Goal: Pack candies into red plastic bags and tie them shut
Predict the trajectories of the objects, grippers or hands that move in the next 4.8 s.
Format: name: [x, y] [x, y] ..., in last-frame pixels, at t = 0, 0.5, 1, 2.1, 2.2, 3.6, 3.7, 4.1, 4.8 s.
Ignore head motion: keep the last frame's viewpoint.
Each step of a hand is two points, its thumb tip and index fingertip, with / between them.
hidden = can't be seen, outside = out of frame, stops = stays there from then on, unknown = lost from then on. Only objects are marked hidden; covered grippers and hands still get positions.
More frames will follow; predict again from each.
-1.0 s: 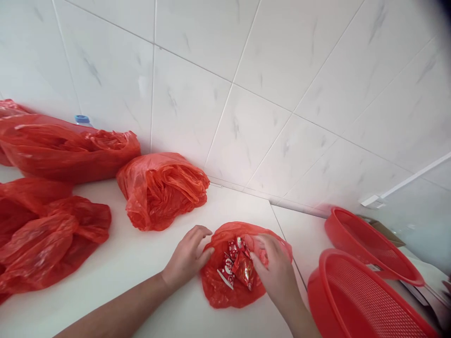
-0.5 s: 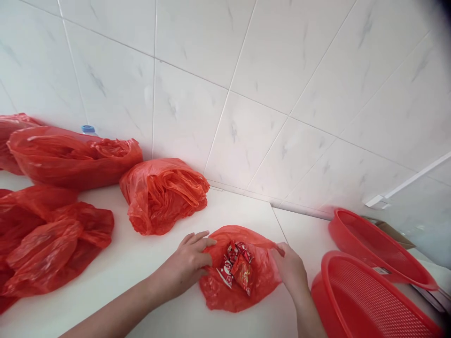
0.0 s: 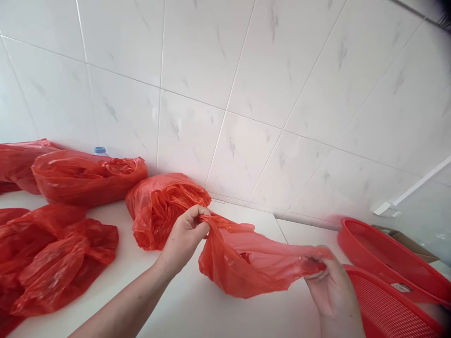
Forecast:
red plastic bag of candies: [247, 261] [236, 284] [252, 299] [237, 271] [237, 272] [236, 284] [236, 284] [238, 288] [238, 290]
left hand: [211, 222]/[211, 224] [237, 255]/[235, 227] [254, 330]/[258, 317] [225, 226]/[231, 237] [224, 226]/[229, 239] [237, 243]/[233, 253] [237, 242]/[232, 251] [243, 260]/[234, 261] [234, 258]/[231, 262]
right hand: [315, 250]/[316, 257] [237, 254]/[239, 240] [257, 241]/[261, 241] [303, 239]/[289, 249] [300, 239]/[285, 249] [253, 256]/[253, 270] [255, 254]/[256, 273] [248, 256]/[247, 251] [245, 257]/[237, 251]

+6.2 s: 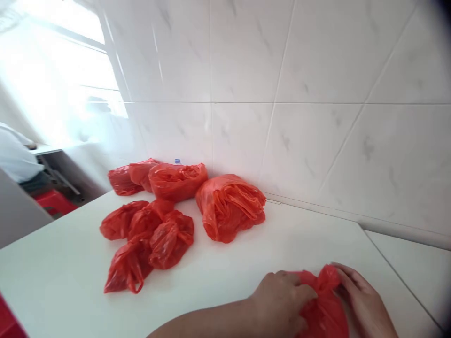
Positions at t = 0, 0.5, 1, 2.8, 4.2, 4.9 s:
red plastic bag of candies: [323, 302] [175, 218] [145, 228] stops
red plastic bag with handles: hidden hidden hidden [254, 227] [290, 295] [305, 280]
left hand: [310, 329]/[320, 294] [155, 232]/[157, 217] [208, 219]/[213, 209] [232, 214]/[238, 195] [286, 252]/[279, 252] [271, 236]/[268, 229]
right hand: [335, 267]/[331, 264] [327, 268]/[325, 265] [323, 266]/[320, 264] [262, 249]/[256, 250] [401, 317]/[396, 312] [354, 320]/[338, 315]

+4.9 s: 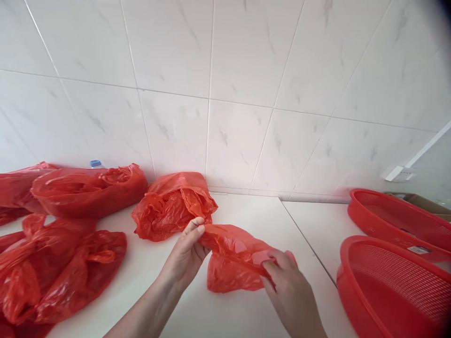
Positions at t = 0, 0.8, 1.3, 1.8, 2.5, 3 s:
red plastic bag with handles: [238, 258] [251, 279] [245, 283] [239, 286] [241, 284] [253, 283]
left hand: [208, 230]/[206, 224] [198, 247]/[207, 245] [170, 261]/[178, 252] [202, 285]/[222, 259] [213, 281]/[225, 267] [229, 310]/[227, 299]

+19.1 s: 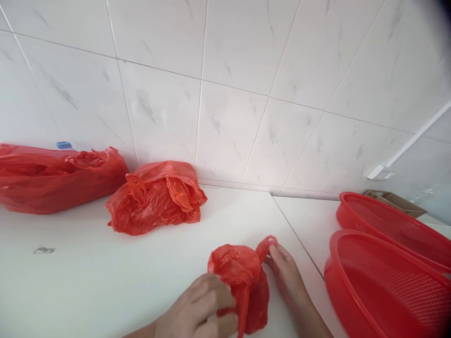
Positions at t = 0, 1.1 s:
red plastic bag with handles: [242, 284] [223, 301]
right hand: [270, 245]/[263, 251] [227, 287]/[224, 296]

